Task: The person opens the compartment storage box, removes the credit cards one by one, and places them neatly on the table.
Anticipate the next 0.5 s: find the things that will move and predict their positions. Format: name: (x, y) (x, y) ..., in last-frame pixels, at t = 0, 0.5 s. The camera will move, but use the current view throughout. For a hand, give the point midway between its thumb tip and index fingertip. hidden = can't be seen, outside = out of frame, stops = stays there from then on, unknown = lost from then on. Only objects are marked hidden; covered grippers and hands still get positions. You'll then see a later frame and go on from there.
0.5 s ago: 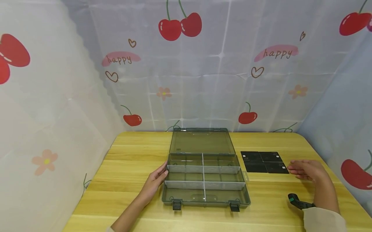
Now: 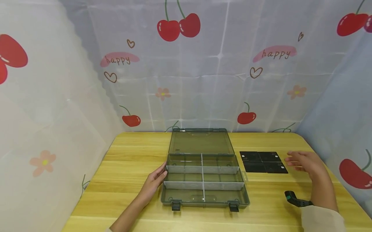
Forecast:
right hand: (290, 153) (271, 145)

